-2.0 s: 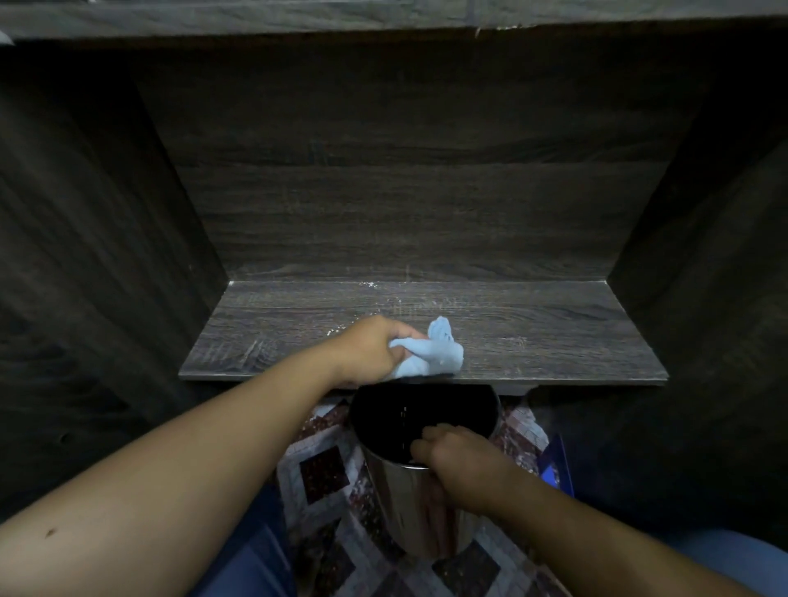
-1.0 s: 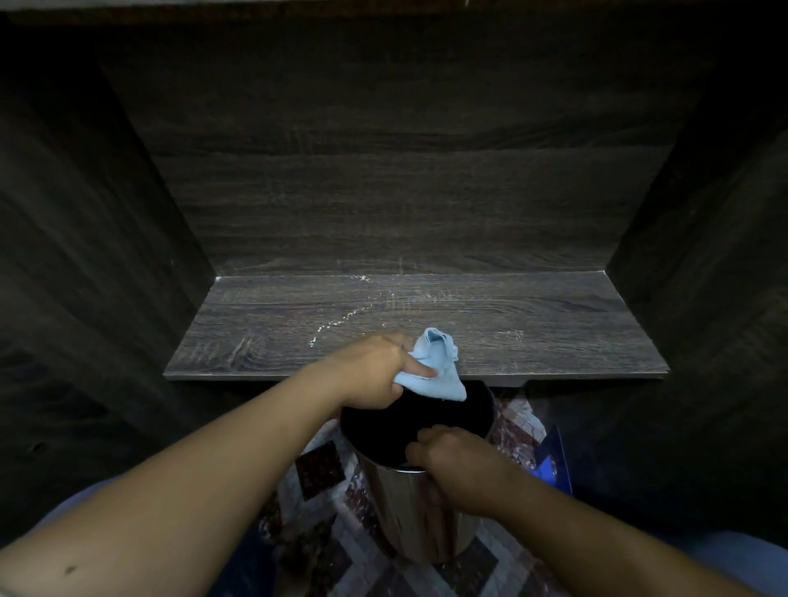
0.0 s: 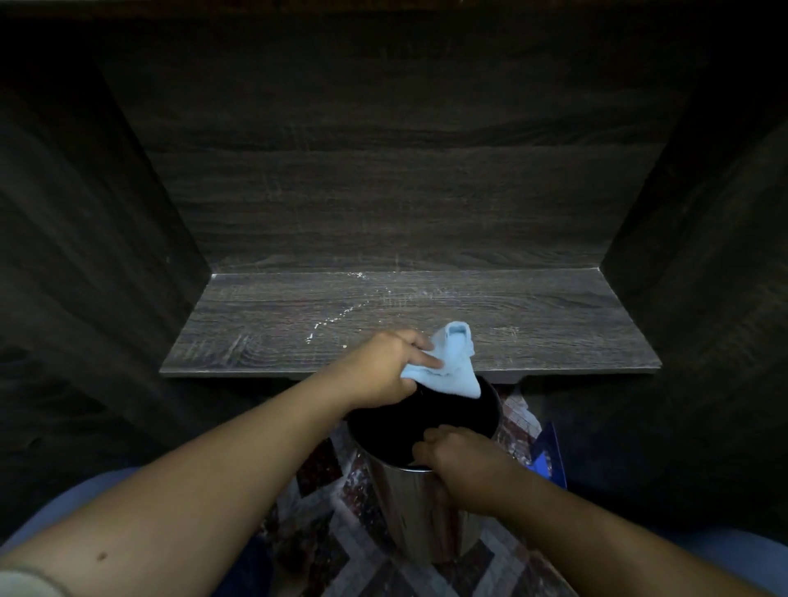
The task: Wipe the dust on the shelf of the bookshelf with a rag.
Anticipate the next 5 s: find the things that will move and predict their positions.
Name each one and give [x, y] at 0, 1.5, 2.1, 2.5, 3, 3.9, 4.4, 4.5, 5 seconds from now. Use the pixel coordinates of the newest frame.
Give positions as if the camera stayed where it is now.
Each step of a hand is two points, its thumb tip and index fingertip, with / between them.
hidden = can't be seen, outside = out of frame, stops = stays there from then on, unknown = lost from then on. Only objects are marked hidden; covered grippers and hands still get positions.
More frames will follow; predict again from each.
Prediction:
light blue rag: [448, 363] [440, 347] [322, 291] [385, 310] [366, 254] [384, 272] [398, 283] [403, 291] [423, 340]
shiny metal waste bin: [422, 465] [425, 463] [394, 448] [399, 456] [407, 451] [415, 437] [411, 441] [412, 443] [414, 458]
left hand: [408, 379]/[441, 362] [408, 353]/[423, 347] [306, 319]/[312, 297] [369, 338]/[380, 320] [346, 277]/[351, 258] [353, 281]/[358, 267] [367, 294]/[388, 267] [371, 301]/[394, 273] [402, 353]/[419, 329]
right hand: [433, 465]/[419, 448] [435, 465]/[421, 450] [408, 453]/[397, 439] [406, 450]/[393, 438] [411, 451]/[399, 434] [417, 435]/[409, 421] [414, 438]/[406, 425] [417, 441]/[406, 427] [422, 454]/[409, 443]

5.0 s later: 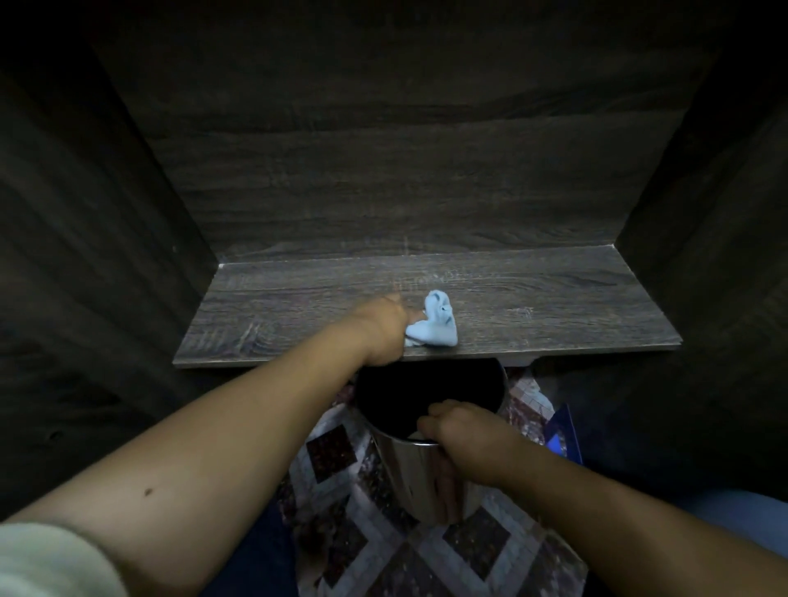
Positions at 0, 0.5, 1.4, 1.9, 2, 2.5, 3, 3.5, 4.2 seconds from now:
light blue rag: [435, 322] [425, 291] [439, 271] [457, 293] [441, 342] [451, 327] [433, 255] [421, 237] [430, 253]
shiny metal waste bin: [428, 441] [438, 440] [439, 452] [439, 453] [438, 453] [437, 452] [440, 439] [440, 419] [443, 427]
left hand: [413, 337]/[430, 312] [395, 306]/[410, 281] [415, 295]/[438, 279] [433, 322]/[444, 297] [426, 357]/[432, 352] [424, 340]/[434, 328] [398, 270]/[409, 258] [405, 242]/[406, 240] [432, 261]/[433, 244]
right hand: [437, 437]/[423, 426] [446, 441]/[429, 422] [448, 450]/[432, 436] [449, 453]/[432, 434] [448, 457]/[434, 439] [445, 454]/[431, 438] [440, 437]/[429, 418] [444, 412]/[435, 402] [443, 423]/[432, 409]

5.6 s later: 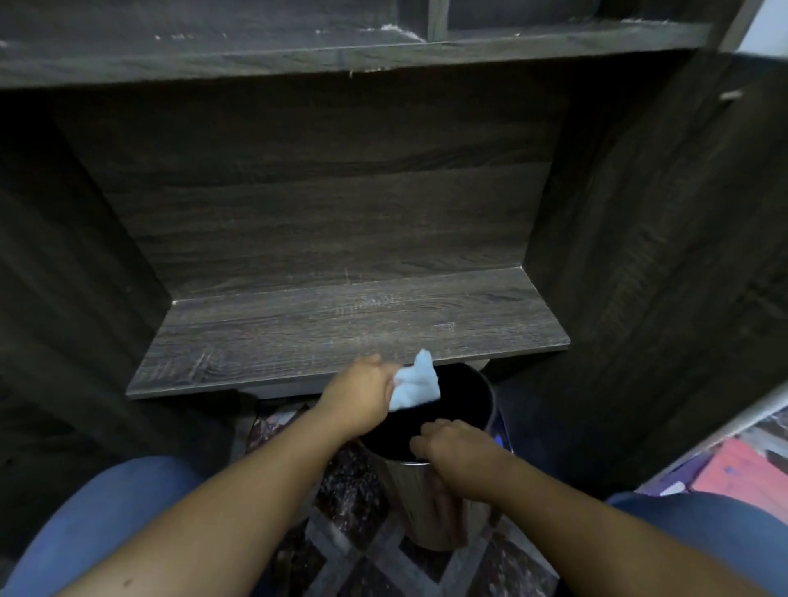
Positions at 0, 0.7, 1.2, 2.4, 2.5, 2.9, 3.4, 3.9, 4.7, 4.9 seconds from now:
light blue rag: [415, 384] [397, 382] [315, 311] [394, 321] [396, 375] [394, 328] [395, 299] [387, 307] [383, 339] [391, 361]
shiny metal waste bin: [428, 459] [390, 455] [396, 449] [408, 445] [409, 445] [408, 438] [407, 420] [414, 415] [425, 409] [425, 409]
left hand: [394, 381]/[394, 380] [378, 372]/[379, 374] [297, 329]/[301, 310] [370, 339]/[378, 323] [379, 369]/[388, 364] [379, 330]/[386, 317] [377, 311]/[381, 296] [371, 318]/[373, 305] [367, 353]/[371, 334] [374, 369]/[374, 360]
right hand: [431, 451]/[416, 439] [406, 453]/[394, 442] [407, 446]/[395, 434] [417, 442]/[403, 428] [416, 440]/[402, 427] [418, 432]/[404, 419] [411, 420]/[402, 408] [418, 434]/[415, 428] [409, 361]/[398, 312] [420, 362]/[405, 345]

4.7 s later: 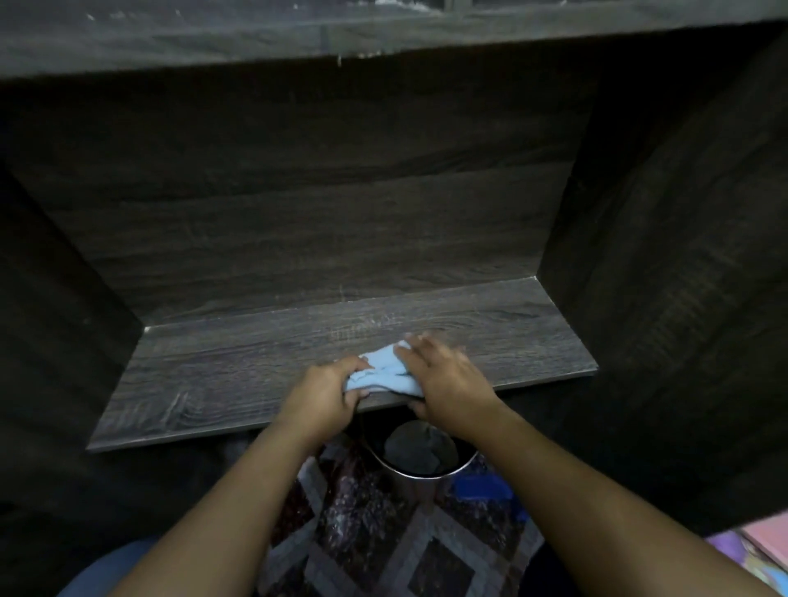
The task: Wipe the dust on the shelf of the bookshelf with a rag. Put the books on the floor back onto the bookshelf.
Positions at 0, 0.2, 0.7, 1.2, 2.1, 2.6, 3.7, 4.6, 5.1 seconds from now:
light blue rag: [383, 372] [393, 398] [510, 322] outside outside stops
stack of books with pink top cover: [770, 539] [770, 539] [770, 539] [770, 539] [770, 539] [770, 539] [770, 539] outside outside
left hand: [365, 390]/[369, 366] [373, 411]/[373, 398] [494, 334]/[468, 315] outside [704, 164]/[711, 72] outside outside [726, 583]/outside [740, 582]/outside
right hand: [414, 397]/[399, 340] [427, 401]/[408, 378] [567, 317]/[554, 300] outside outside outside outside outside outside

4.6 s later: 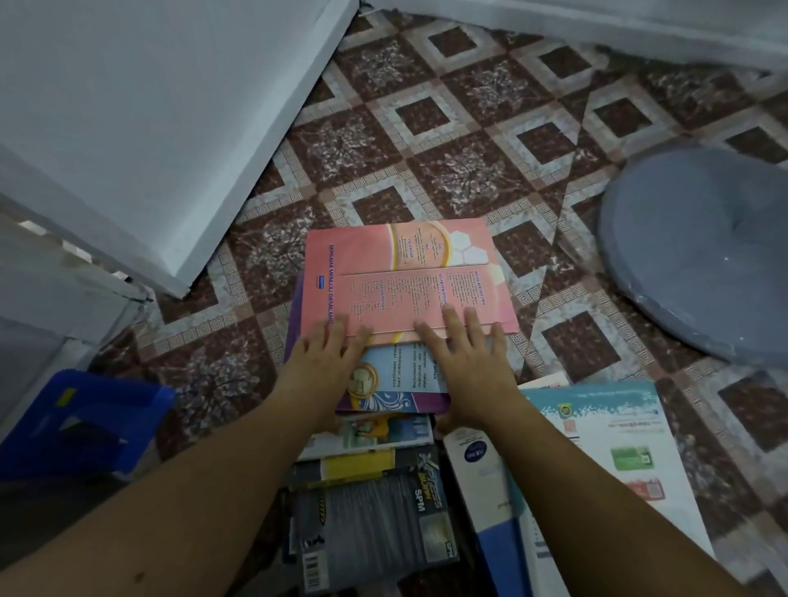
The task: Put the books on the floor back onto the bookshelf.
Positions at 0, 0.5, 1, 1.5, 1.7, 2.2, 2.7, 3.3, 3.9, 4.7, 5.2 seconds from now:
stack of books with pink top cover: [404, 302] [404, 297] [402, 297] [400, 304] [389, 321] [387, 327] [386, 330] [418, 420] hidden hidden outside
left hand: [345, 412]/[363, 316] [348, 403]/[367, 325] [339, 404]/[366, 339] [357, 358]/[325, 307] [344, 404]/[309, 342] [334, 399]/[364, 333] [324, 365]/[344, 316] [292, 576]/[331, 524] unknown
right hand: [430, 424]/[424, 311] [427, 392]/[420, 318] [418, 417]/[419, 337] [439, 348]/[458, 299] [418, 407]/[451, 332] [412, 383]/[398, 325] [436, 407]/[421, 355] [527, 529]/[488, 464] unknown

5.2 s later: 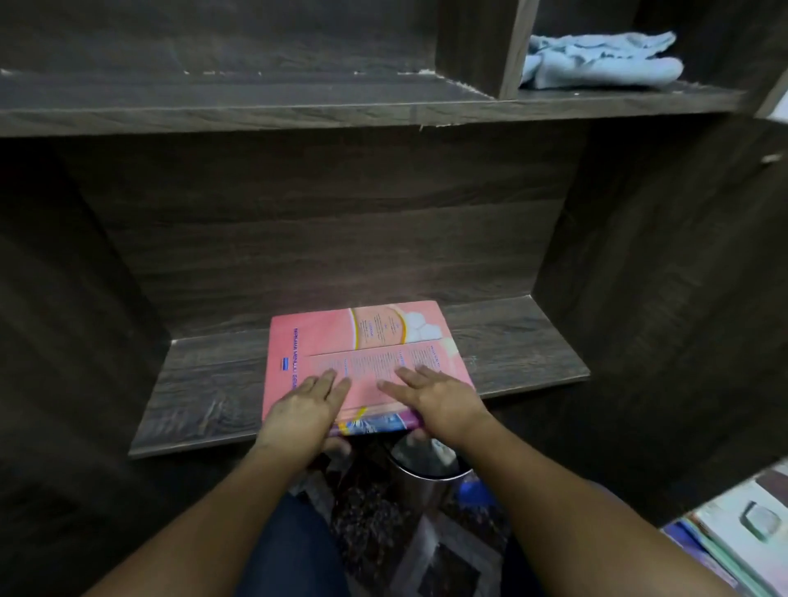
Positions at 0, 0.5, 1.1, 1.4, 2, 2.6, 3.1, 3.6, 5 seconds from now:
stack of books with white top cover: [745, 529] [745, 529] [745, 529] [745, 529] [758, 549] [747, 548] [776, 580] outside [409, 281]
left hand: [337, 454]/[338, 384] [447, 435]/[441, 400] outside outside [750, 562]/[758, 547] [714, 544]/[739, 519] [787, 539]/outside outside [337, 310]/[359, 285]
right hand: [412, 431]/[381, 375] [515, 424]/[517, 398] outside outside outside outside outside outside [461, 324]/[442, 285]

